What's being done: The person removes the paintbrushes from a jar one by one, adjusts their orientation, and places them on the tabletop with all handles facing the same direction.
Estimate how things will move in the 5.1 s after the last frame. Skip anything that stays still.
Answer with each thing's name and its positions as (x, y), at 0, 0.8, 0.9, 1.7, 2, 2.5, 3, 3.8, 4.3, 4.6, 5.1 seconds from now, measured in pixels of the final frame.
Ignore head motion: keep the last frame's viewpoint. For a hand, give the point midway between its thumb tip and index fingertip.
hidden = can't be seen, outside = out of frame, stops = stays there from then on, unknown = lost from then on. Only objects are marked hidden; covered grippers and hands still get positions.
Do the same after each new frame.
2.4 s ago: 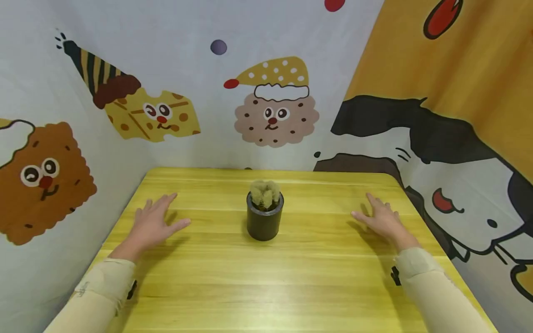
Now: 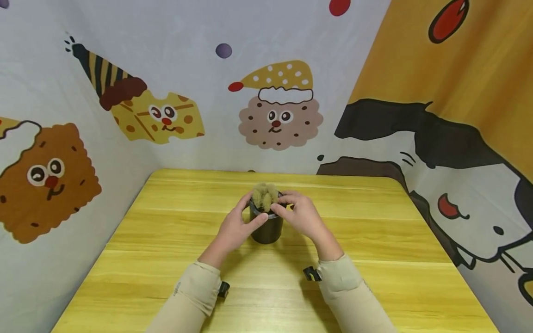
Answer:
yellow-handled paintbrush: (274, 202) (271, 192) (274, 193) (309, 176) (307, 204) (298, 221) (296, 224) stops
right hand: (274, 206) (280, 198) (283, 194) (325, 167) (317, 191) (304, 205) (303, 210) (303, 211) (302, 210) (302, 210) (305, 206)

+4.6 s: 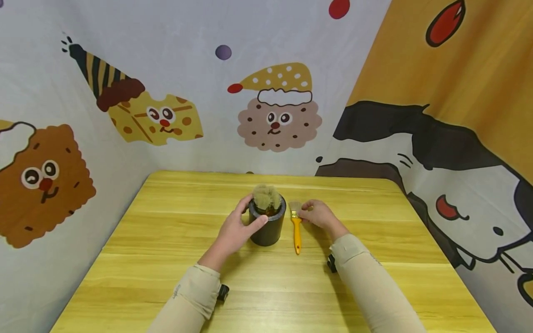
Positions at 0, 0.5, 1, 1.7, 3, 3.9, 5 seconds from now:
yellow-handled paintbrush: hidden hidden hidden (268, 199) (271, 190) (308, 195) (297, 227)
right hand: (301, 212) (304, 207) (284, 203) (274, 209) (295, 186) (324, 182) (309, 213)

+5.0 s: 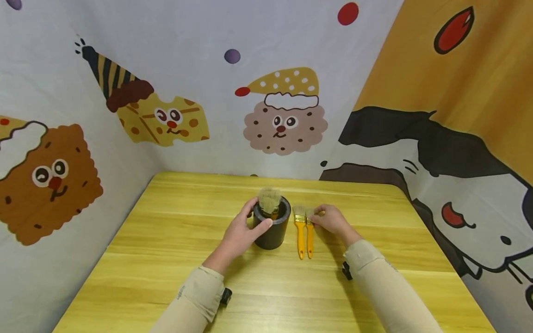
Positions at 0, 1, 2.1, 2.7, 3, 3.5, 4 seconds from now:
right hand: (313, 216) (314, 212) (281, 208) (271, 210) (269, 212) (264, 209) (264, 208)

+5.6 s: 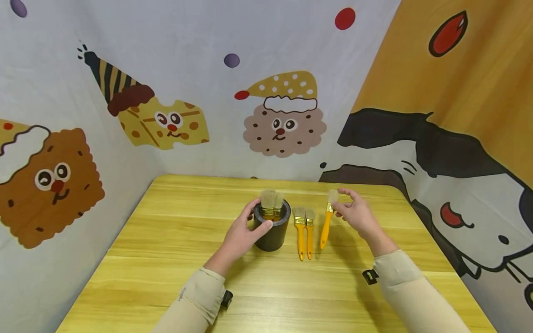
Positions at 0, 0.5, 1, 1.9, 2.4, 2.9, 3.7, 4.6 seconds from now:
yellow-handled paintbrush: (328, 217) (320, 232) (316, 231) (316, 232) (314, 232) (313, 237) stops
right hand: (337, 196) (325, 213) (323, 216) (322, 216) (322, 216) (326, 211) (301, 202) (281, 208)

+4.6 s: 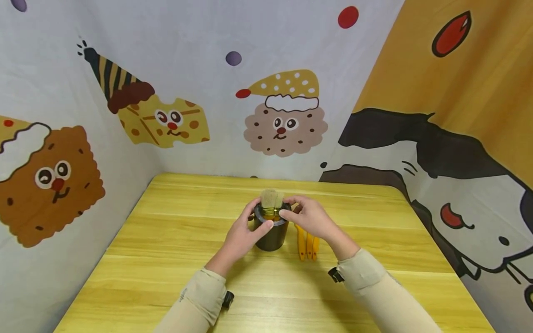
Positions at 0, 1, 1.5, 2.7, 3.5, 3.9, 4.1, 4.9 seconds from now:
yellow-handled paintbrush: hidden (272, 203) (275, 203) (303, 188) (322, 203) (328, 216) (328, 219) (326, 234)
right hand: (282, 208) (271, 212) (274, 210) (316, 174) (335, 185) (338, 196) (337, 201) (328, 220)

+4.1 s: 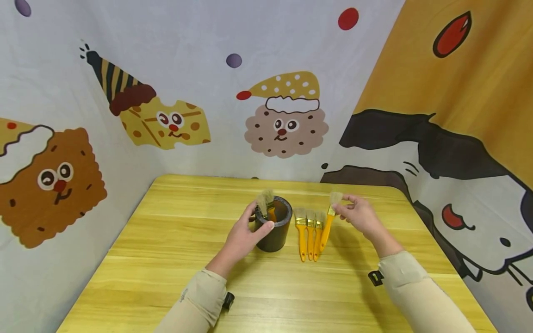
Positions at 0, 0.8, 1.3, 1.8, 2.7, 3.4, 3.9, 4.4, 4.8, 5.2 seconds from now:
yellow-handled paintbrush: (329, 220) (327, 235) (326, 234) (326, 235) (325, 235) (325, 235) (325, 239) stops
right hand: (337, 202) (329, 221) (330, 221) (330, 218) (330, 218) (331, 217) (333, 214) (322, 206) (306, 209) (295, 212)

